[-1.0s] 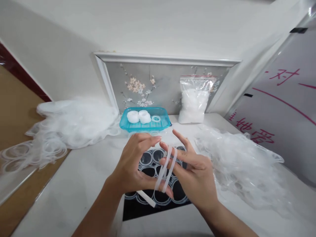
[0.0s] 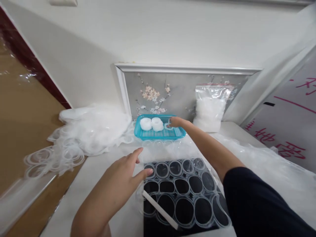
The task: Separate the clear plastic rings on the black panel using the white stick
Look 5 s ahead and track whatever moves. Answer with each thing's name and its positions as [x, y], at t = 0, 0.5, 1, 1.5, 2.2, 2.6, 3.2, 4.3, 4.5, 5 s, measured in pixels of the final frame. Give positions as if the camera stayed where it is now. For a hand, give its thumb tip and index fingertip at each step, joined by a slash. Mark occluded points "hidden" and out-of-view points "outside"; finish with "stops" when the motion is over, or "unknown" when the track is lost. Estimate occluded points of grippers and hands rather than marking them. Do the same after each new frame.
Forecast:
white stick tool: [160, 210] [160, 210] [161, 210] [199, 205] outside [217, 183] [157, 172] [174, 196] [162, 155] [185, 178]
sheet of connected clear plastic rings: [180, 186] [180, 186] [180, 186] [180, 192] [183, 198] [183, 193] stops
left hand: [147, 168]/[143, 150] [147, 168]/[142, 149] [157, 179]/[149, 153] [168, 227]/[157, 221] outside outside/[156, 231] [166, 224]/[156, 192] [166, 224]/[156, 193] [166, 226]/[156, 194] [168, 231]/[164, 196]
right hand: [167, 127]/[169, 124] [168, 124]/[169, 124] [165, 230]/[172, 220] [212, 228]/[216, 234] outside [217, 196]/[217, 197] [150, 181]/[155, 174] [155, 194]/[154, 197] [160, 157]/[161, 158] [167, 187]/[173, 185]

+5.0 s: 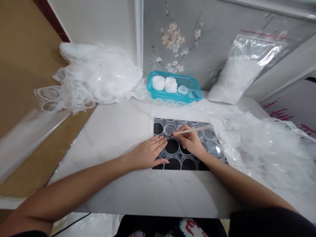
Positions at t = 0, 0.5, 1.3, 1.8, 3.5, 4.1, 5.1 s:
white stick tool: [192, 130] [192, 130] [219, 117] [207, 131] hidden [241, 129] [213, 134]
left hand: [168, 163]/[167, 143] [168, 163]/[168, 144] [168, 161]/[167, 143] [192, 159]/[184, 140] [172, 130]/[172, 127] [170, 119]/[169, 119] [170, 124]/[168, 123]
right hand: [174, 134]/[178, 135] [173, 134]/[176, 135] [199, 113]/[205, 115] [189, 131]/[192, 133] unknown

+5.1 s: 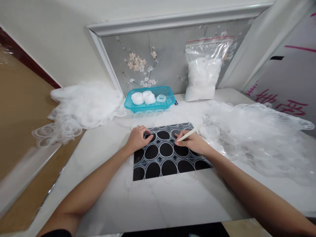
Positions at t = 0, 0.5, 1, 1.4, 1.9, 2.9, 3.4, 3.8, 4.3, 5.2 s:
white stick tool: [186, 136] [188, 135] [169, 134] [165, 134] [165, 134] [163, 130] [168, 138] [172, 141] [183, 144] [216, 107]
left hand: [151, 134]/[150, 134] [156, 135]/[156, 135] [154, 135]/[155, 136] [153, 132]/[153, 134] [153, 132]/[152, 134] [150, 127]/[151, 121] [152, 134]/[154, 126] [152, 133]/[154, 128] [152, 133]/[153, 128] [181, 156]/[177, 143]
right hand: [174, 144]/[181, 141] [175, 143]/[181, 142] [157, 145]/[160, 143] [156, 149]/[158, 146] [156, 150]/[158, 147] [155, 129]/[157, 129] [160, 134]/[165, 137] [163, 136]/[168, 140] [173, 135]/[177, 139] [216, 106]/[216, 101]

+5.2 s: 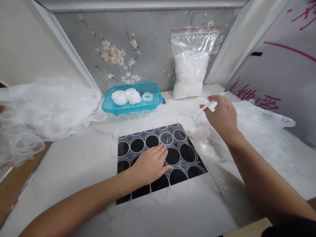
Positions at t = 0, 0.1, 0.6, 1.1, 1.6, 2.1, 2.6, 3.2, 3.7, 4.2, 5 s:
white stick tool: [205, 108] [208, 108] [210, 112] [190, 136] [179, 154] [186, 128] [183, 129] [178, 163] [204, 130] [192, 133] [222, 97]
left hand: [173, 167]/[168, 151] [175, 168]/[169, 151] [173, 173]/[169, 153] [174, 180]/[169, 151] [174, 184]/[172, 151] [174, 187]/[173, 153] [175, 187]/[173, 155] [175, 188]/[173, 155] [180, 190]/[174, 149] [197, 171]/[180, 145] [196, 186]/[180, 146]
right hand: [205, 107]/[206, 101] [207, 110]/[204, 103] [207, 117]/[215, 101] [176, 128]/[171, 127] [166, 145]/[160, 133] [172, 132]/[169, 142] [170, 134]/[172, 144] [172, 148]/[167, 150] [188, 130]/[184, 135] [186, 135]/[183, 139] [208, 100]/[206, 101]

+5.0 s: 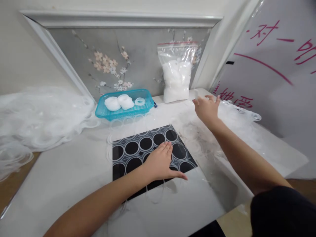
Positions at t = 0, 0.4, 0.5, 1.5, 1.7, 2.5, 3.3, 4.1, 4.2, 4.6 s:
white stick tool: [205, 99] [200, 110] [203, 111] [183, 125] [184, 124] [178, 136] [174, 136] [178, 104] [176, 106] [155, 130]
left hand: [188, 181]/[172, 147] [187, 177]/[173, 147] [187, 176]/[173, 146] [187, 173]/[173, 146] [187, 172]/[172, 146] [187, 177]/[175, 146] [175, 176]/[163, 152] [175, 194]/[164, 154] [173, 192]/[163, 156] [113, 158]/[115, 153]
right hand: [193, 103]/[193, 104] [189, 115]/[189, 117] [187, 116]/[186, 119] [173, 132]/[174, 138] [173, 132]/[174, 137] [180, 131]/[175, 132] [164, 140]/[163, 145] [170, 116]/[168, 118] unknown

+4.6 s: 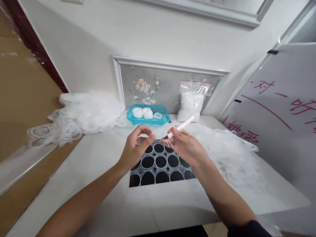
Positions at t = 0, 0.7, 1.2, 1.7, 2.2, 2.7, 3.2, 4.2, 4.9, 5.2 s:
white stick tool: [180, 127] [194, 130] [195, 135] [190, 132] [195, 134] [195, 132] [197, 131] [186, 117] [171, 143] [173, 141]
clear plastic ring: [165, 141] [176, 161] [170, 153] [175, 151] [173, 154] [172, 153] [172, 161] [177, 124] hidden hidden
left hand: [155, 136]/[153, 136] [162, 149]/[176, 148] [153, 145]/[167, 148] [157, 144]/[163, 147] [154, 145]/[164, 154] [156, 146]/[163, 154] [159, 151]/[165, 156] [151, 127]/[152, 131] [162, 165]/[161, 157] [161, 167]/[159, 157]
right hand: [172, 128]/[169, 135] [186, 131]/[179, 141] [189, 138]/[183, 155] [187, 130]/[183, 143] [188, 136]/[183, 150] [186, 134]/[177, 146] [184, 135]/[177, 145] [188, 110]/[180, 116] [165, 143]/[164, 148] [164, 145]/[164, 151]

